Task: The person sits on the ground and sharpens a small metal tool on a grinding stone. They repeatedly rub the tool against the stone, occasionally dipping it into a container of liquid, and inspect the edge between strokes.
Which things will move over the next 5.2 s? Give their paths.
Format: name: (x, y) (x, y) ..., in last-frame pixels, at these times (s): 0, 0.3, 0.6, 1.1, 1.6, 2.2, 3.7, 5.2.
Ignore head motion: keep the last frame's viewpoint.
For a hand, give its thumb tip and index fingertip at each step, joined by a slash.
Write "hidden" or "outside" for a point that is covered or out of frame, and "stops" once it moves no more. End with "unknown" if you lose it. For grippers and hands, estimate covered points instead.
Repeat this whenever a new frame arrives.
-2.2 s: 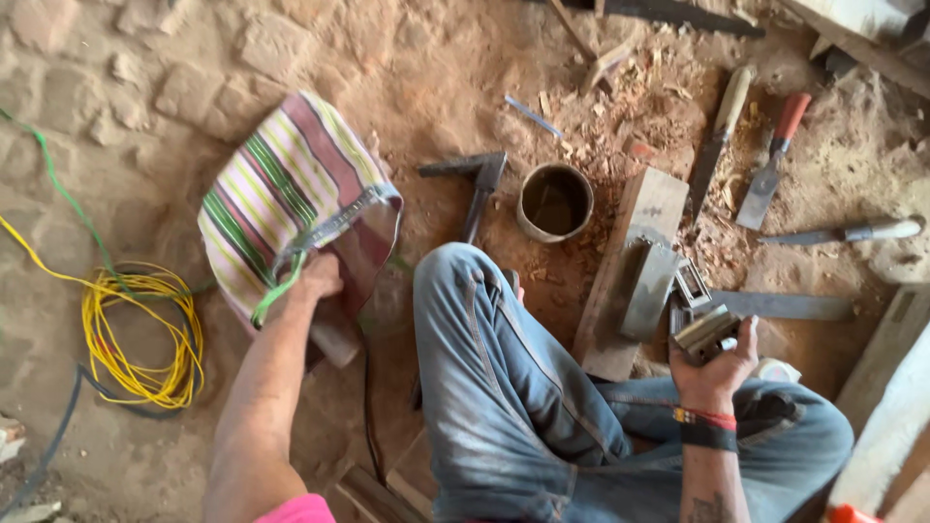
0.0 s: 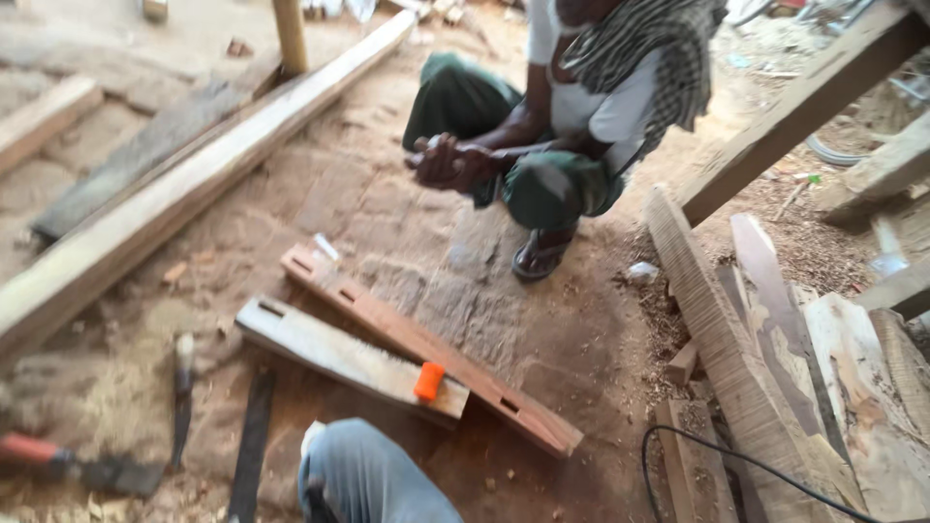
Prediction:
small slotted metal planer blade: hidden hidden (356, 454) (363, 509) (362, 510) (342, 477) outside outside
right hand: (267, 423)/(242, 459) (330, 408)/(313, 430) (353, 409)/(337, 431) (347, 459)/(330, 494) (351, 460)/(324, 504) (330, 435)/(306, 476) (305, 487)/outside (312, 520)/outside

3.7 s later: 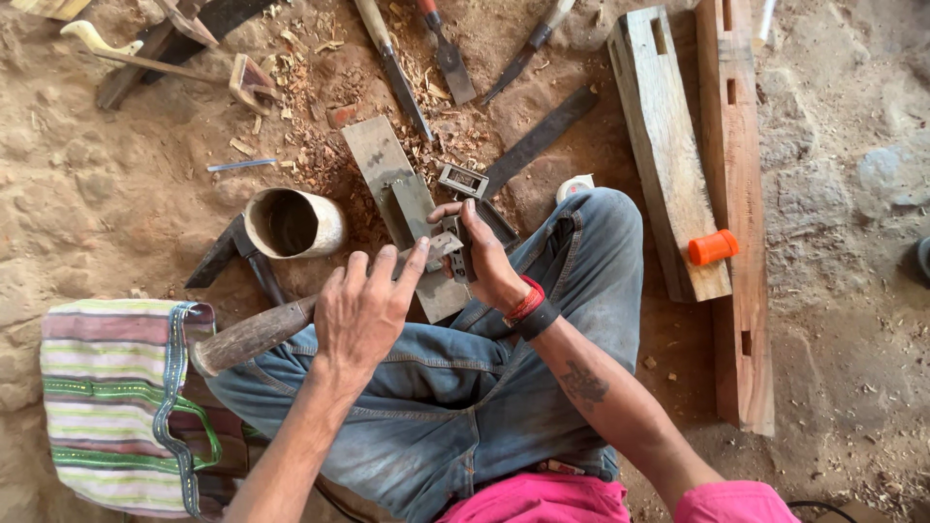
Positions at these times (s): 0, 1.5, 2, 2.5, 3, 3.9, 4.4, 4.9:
large wide chisel with dark wooden handle: (327, 302) (395, 297) (343, 305) (342, 289) (343, 306) (329, 273) (330, 268) (377, 246)
small slotted metal planer blade: (458, 250) (450, 254) (479, 222) (469, 216) (460, 217) (451, 182) (448, 176) (469, 130)
left hand: (395, 274)/(422, 237) (413, 272)/(417, 289) (416, 284)/(443, 248) (417, 273)/(443, 240) (423, 267)/(418, 262) (430, 226)/(407, 228) (424, 220)/(407, 229) (408, 210)/(410, 230)
right hand: (472, 200)/(436, 219) (457, 228)/(426, 239) (501, 176)/(459, 190) (487, 172)/(448, 190) (477, 178)/(443, 192) (465, 136)/(429, 162) (461, 133)/(429, 156) (492, 85)/(447, 93)

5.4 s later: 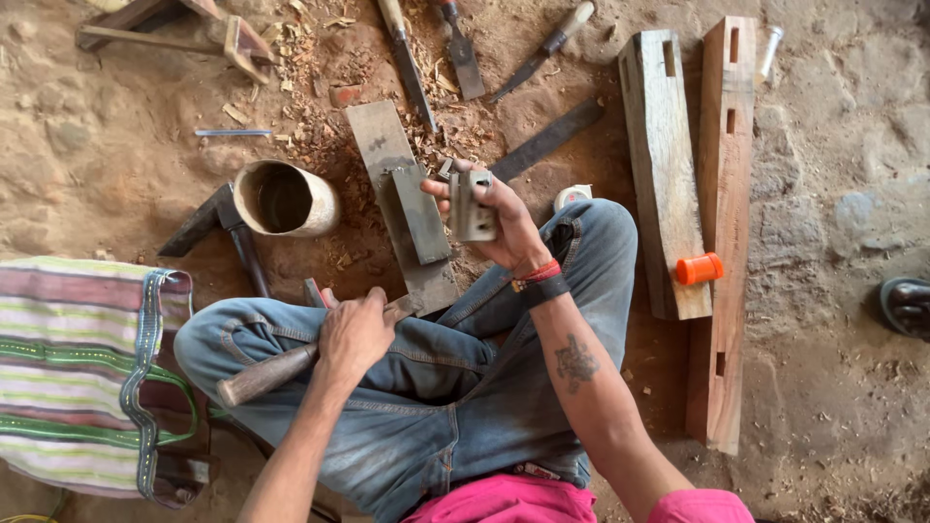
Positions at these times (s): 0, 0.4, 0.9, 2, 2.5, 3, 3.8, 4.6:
large wide chisel with dark wooden handle: (323, 349) (321, 327) (358, 305) (432, 250) (405, 307) (362, 243) (359, 244) (419, 255)
small slotted metal planer blade: (472, 205) (443, 202) (468, 164) (477, 155) (477, 155) (476, 171) (472, 156) (481, 148)
left hand: (396, 309)/(379, 304) (406, 271)/(384, 251) (424, 245)/(413, 250) (446, 204)/(459, 228) (400, 219)/(418, 237) (450, 179)/(443, 182) (454, 175)/(433, 183) (461, 195)/(459, 212)
right hand: (477, 191)/(455, 162) (446, 188)/(432, 160) (470, 164)/(470, 136) (469, 168)/(476, 133) (480, 150)/(486, 131) (467, 172)/(483, 140) (465, 176)/(475, 138) (468, 161)/(485, 133)

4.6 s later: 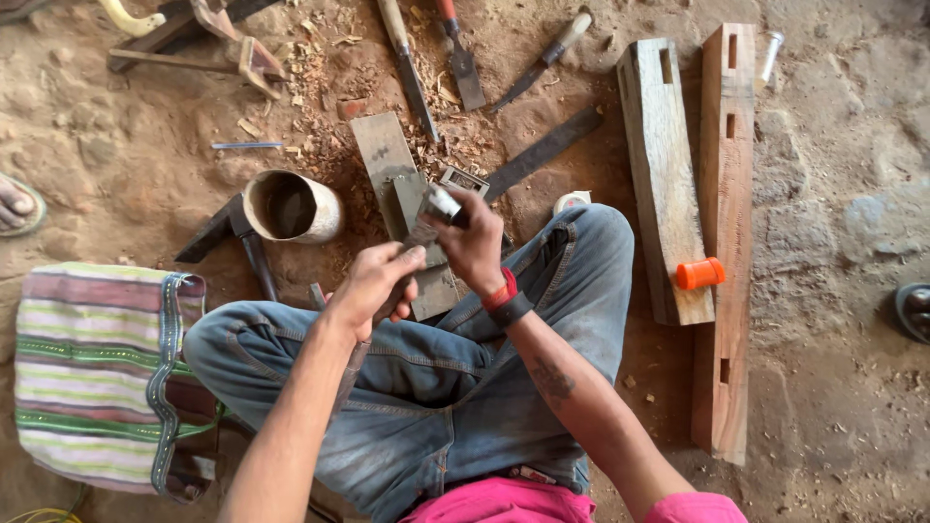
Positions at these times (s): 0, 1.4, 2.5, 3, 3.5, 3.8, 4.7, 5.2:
large wide chisel with dark wooden handle: (378, 312) (388, 294) (469, 308) (479, 297) (475, 311) (469, 316) (345, 310) (322, 314)
small slotted metal planer blade: (442, 205) (459, 225) (490, 227) (485, 227) (478, 242) (476, 248) (492, 270) (494, 247)
small metal clamp plate: hidden (432, 252) (469, 248) (467, 259) (468, 278) (465, 282) (383, 255) (388, 273)
left hand: (419, 253)/(420, 268) (428, 252)/(408, 249) (523, 261)/(500, 253) (513, 260)/(483, 252) (506, 270)/(478, 266) (503, 277)/(475, 273) (391, 272)/(382, 263) (375, 295)/(385, 290)
right hand: (430, 218)/(446, 190) (446, 231)/(454, 202) (484, 240)/(464, 203) (474, 240)/(462, 205) (470, 251)/(459, 218) (473, 259)/(459, 225) (508, 231)/(483, 223) (514, 210)/(498, 205)

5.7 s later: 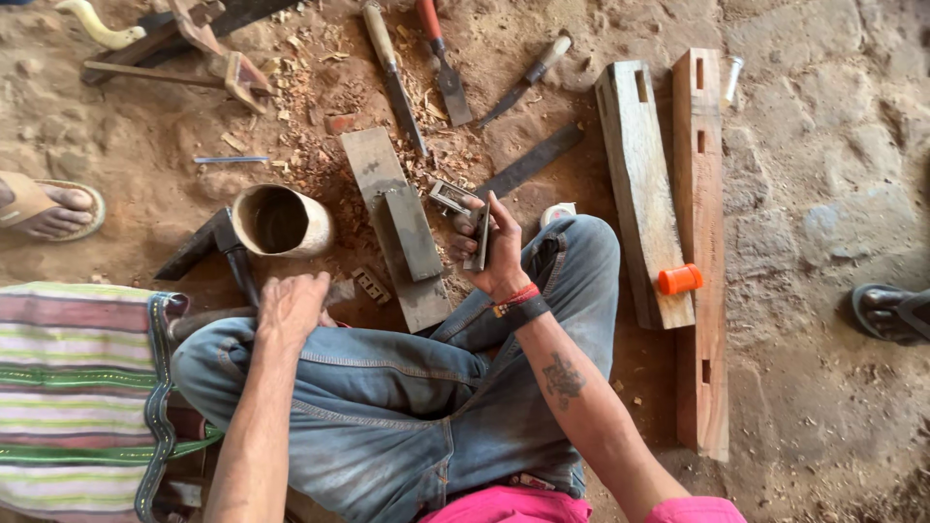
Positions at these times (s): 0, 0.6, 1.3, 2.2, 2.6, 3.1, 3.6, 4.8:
large wide chisel with dark wooden handle: (262, 311) (252, 283) stops
small slotted metal planer blade: (482, 235) (494, 247) (449, 256) (389, 252) (379, 226) (372, 230) (370, 224) (377, 240)
left hand: (324, 306)/(321, 285) (382, 261)/(365, 220) unknown
right hand: (493, 194)/(465, 200) (495, 201)/(457, 193) (464, 211)/(427, 197) (425, 252)/(435, 220) (413, 258)/(414, 222) (391, 283)/(401, 228) (392, 305)/(382, 252) (395, 332)/(384, 259)

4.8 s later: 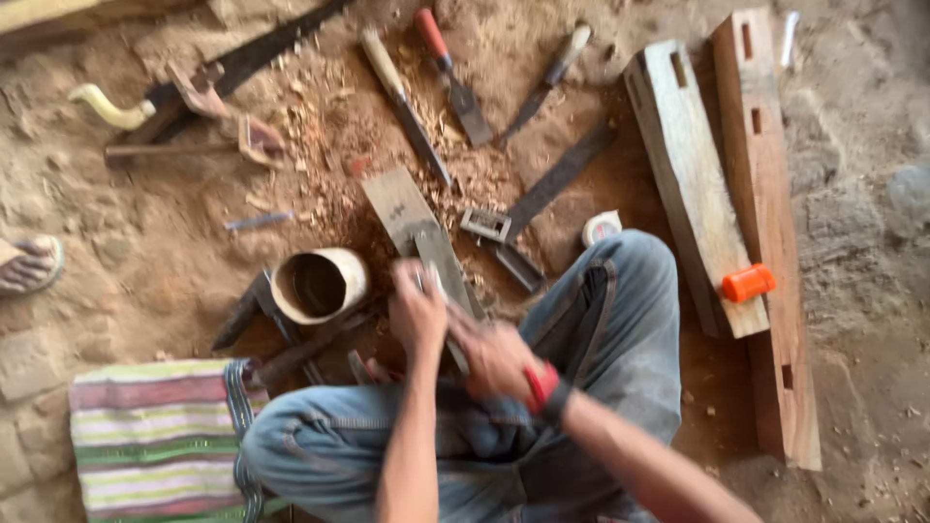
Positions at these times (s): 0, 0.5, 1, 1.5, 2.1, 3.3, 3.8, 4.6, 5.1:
small slotted metal planer blade: (432, 285) (432, 288) (437, 293) (441, 290) (451, 309) (477, 366) (478, 349) (495, 364) (498, 374)
left hand: (432, 267)/(418, 266) (434, 278)/(422, 274) (438, 280)/(426, 279) (443, 278)/(431, 278) (454, 297)/(440, 297) (476, 336)/(457, 336) (473, 323)/(460, 328) (490, 337)/(473, 340) (489, 342)/(474, 347)
right hand: (465, 376)/(443, 306) (466, 388)/(444, 315) (470, 390)/(454, 326) (467, 397)/(457, 320) (482, 414)/(469, 341) (508, 465)/(492, 386) (511, 450)/(495, 374) (528, 466)/(511, 386) (535, 472)/(513, 393)

